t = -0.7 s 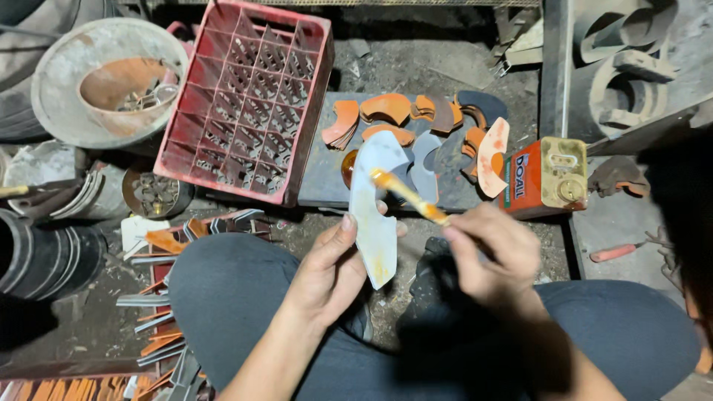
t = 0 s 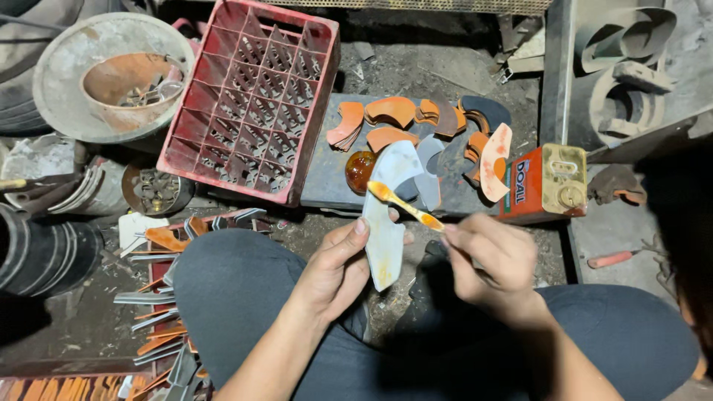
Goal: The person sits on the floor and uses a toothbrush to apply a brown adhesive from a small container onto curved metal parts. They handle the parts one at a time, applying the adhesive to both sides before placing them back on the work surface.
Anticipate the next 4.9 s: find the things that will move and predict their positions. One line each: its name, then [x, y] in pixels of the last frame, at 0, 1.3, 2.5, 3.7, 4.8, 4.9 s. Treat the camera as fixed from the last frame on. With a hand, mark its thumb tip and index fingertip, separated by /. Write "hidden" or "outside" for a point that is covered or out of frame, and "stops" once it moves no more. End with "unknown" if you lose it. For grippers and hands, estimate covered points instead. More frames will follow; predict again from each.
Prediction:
orange and white toothbrush: [419, 215] [424, 204] [442, 198] [415, 221] [447, 206] [436, 224]
right hand: [460, 221]/[466, 225] [461, 228]/[461, 226] [468, 215]/[470, 216] [454, 231]/[458, 238] [474, 235]/[477, 235] [473, 238]/[479, 236]

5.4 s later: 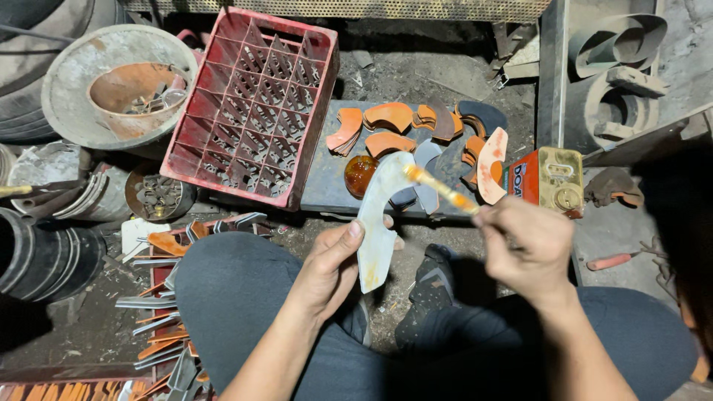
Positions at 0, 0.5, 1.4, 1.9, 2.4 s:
orange and white toothbrush: [451, 195] [464, 190] [449, 199] [444, 212] [441, 236]
left hand: [356, 225]/[389, 226] [358, 226]/[391, 224] [348, 221]/[382, 219] [345, 219]/[378, 199] [350, 224]/[378, 189]
right hand: [484, 224]/[487, 222] [487, 211]/[491, 213] [481, 220]/[488, 222] [472, 234]/[480, 233] [476, 251]/[484, 246]

